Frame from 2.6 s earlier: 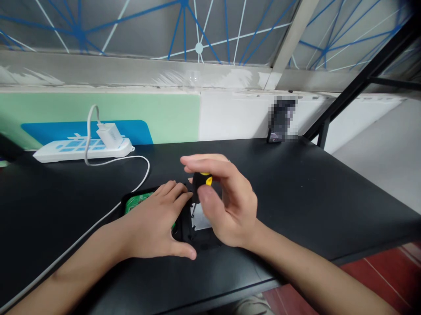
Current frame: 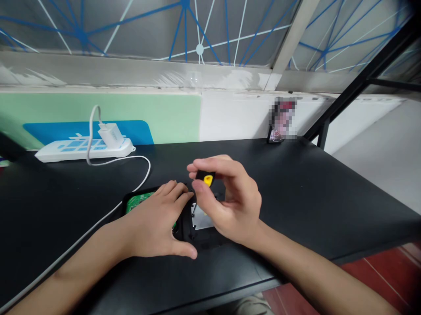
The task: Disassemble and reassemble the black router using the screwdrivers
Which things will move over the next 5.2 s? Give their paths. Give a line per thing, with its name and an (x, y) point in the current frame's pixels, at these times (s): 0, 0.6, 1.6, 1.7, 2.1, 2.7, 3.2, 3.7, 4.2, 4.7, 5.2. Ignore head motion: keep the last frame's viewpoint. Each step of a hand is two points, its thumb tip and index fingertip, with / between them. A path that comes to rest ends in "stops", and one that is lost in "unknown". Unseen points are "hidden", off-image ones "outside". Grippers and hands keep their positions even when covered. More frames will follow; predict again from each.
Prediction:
black and yellow screwdriver: (205, 181) (204, 179) (240, 155) (239, 155) (239, 158) (237, 160) (244, 171) (240, 194) (264, 239) stops
small screw: hidden (193, 216) (210, 182) (208, 182) (205, 183) hidden hidden hidden hidden hidden hidden
left hand: (198, 252)/(198, 204) (200, 253)/(195, 202) (194, 261)/(196, 200) (193, 263)/(196, 201) (206, 243)/(199, 198) (207, 232)/(205, 189) (203, 227)/(202, 190) (201, 268)/(195, 199) (197, 259)/(195, 201) (196, 260)/(194, 205) (198, 261)/(196, 204)
right hand: (198, 185)/(194, 167) (205, 178)/(194, 156) (250, 140)/(253, 132) (247, 141)/(251, 133) (243, 143)/(247, 135) (241, 144)/(243, 136) (235, 147)/(239, 138) (218, 176)/(218, 172) (217, 172)/(220, 163) (207, 235)/(207, 196) (211, 235)/(207, 207)

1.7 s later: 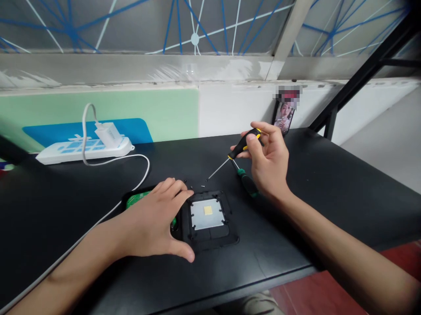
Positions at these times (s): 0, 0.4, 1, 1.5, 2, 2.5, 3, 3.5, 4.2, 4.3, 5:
black and yellow screwdriver: (238, 149) (238, 152) (236, 154) (244, 165) (241, 190) (267, 236) stops
silver metal plate with yellow pad: (207, 214) (207, 214) (207, 214) (207, 214) (207, 214) (207, 214) (206, 215) (207, 214) (205, 202) (205, 200) (203, 197)
left hand: (195, 262)/(196, 198) (207, 241)/(199, 196) (207, 230)/(205, 186) (203, 224)/(202, 187) (202, 267)/(196, 196) (199, 258)/(196, 198) (198, 258)/(194, 203) (200, 259)/(197, 202) (200, 225)/(199, 184) (198, 217)/(199, 184) (195, 206)/(195, 185)
right hand: (247, 133)/(251, 126) (243, 136)/(247, 128) (241, 137)/(243, 129) (235, 141)/(238, 131) (219, 172)/(219, 168) (218, 168)/(221, 159) (208, 233)/(208, 193) (212, 233)/(208, 204) (209, 219)/(205, 189) (208, 217)/(205, 186) (209, 216)/(205, 180)

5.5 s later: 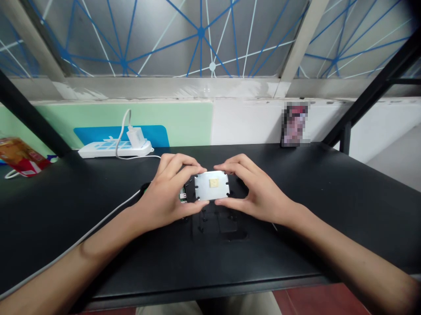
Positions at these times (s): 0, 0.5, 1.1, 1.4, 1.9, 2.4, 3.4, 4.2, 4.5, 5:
left hand: (204, 194)/(206, 174) (202, 195)/(204, 174) (211, 198)/(210, 178) (215, 202)/(211, 176) (224, 211)/(215, 174) (214, 202)/(211, 171) (201, 193)/(201, 171) (202, 193)/(202, 173) (204, 195)/(204, 175) (211, 196)/(207, 171)
right hand: (218, 201)/(214, 169) (216, 206)/(217, 174) (211, 220)/(214, 177) (213, 226)/(213, 168) (206, 222)/(205, 174) (210, 203)/(208, 177) (215, 197)/(214, 168) (216, 198)/(214, 169) (214, 204)/(212, 170) (211, 212)/(211, 166)

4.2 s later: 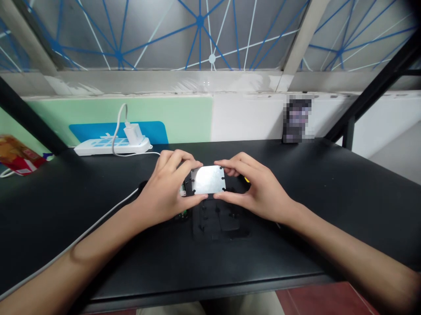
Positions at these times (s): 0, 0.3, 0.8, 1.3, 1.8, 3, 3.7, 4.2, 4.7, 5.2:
silver metal plate with yellow pad: (209, 180) (209, 183) (209, 180) (215, 183) (207, 186) (207, 187) (214, 204) (218, 205) (220, 208) (220, 209)
left hand: (202, 191)/(202, 170) (204, 193)/(205, 172) (212, 194)/(207, 168) (228, 205)/(217, 170) (217, 200)/(213, 171) (207, 199)/(206, 178) (213, 217)/(213, 197) (217, 222)/(217, 198) (221, 222)/(217, 200) (218, 222)/(216, 201)
right hand: (217, 196)/(214, 165) (215, 202)/(213, 167) (213, 210)/(212, 162) (205, 212)/(205, 180) (211, 205)/(208, 175) (217, 204)/(212, 175) (228, 168)/(225, 161) (226, 169)/(224, 163) (225, 170)/(222, 165) (239, 160)/(240, 157)

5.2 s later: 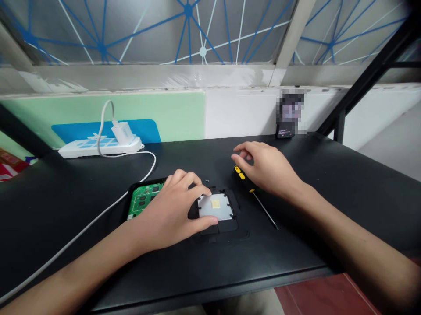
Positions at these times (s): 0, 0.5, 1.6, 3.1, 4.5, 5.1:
black and yellow screwdriver: (249, 186) (247, 183) (242, 178) (241, 148) (247, 157) (245, 157)
small screw: hidden hidden hidden (206, 176) (226, 198) (225, 200)
left hand: (213, 221)/(211, 200) (207, 264)/(212, 198) (198, 268)/(210, 207) (196, 266)/(208, 204) (206, 259)/(209, 204) (222, 263)/(223, 204)
right hand: (233, 157)/(234, 154) (230, 172)/(236, 165) (231, 162)/(229, 152) (247, 138)/(263, 127) (248, 139)/(256, 131) (244, 139)/(254, 132)

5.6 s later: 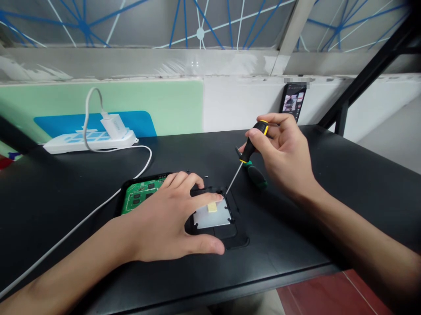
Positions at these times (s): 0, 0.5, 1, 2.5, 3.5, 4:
black and yellow screwdriver: (249, 151) (248, 150) (248, 150) (238, 157) (241, 154) (242, 154)
left hand: (223, 251)/(224, 203) (222, 248)/(223, 203) (222, 245)/(222, 202) (193, 273)/(207, 201) (194, 274)/(208, 202) (195, 274)/(208, 205)
right hand: (247, 130)/(261, 122) (246, 131)/(263, 122) (247, 130)/(261, 120) (221, 162)/(232, 126) (256, 144)/(247, 112) (250, 150)/(243, 118)

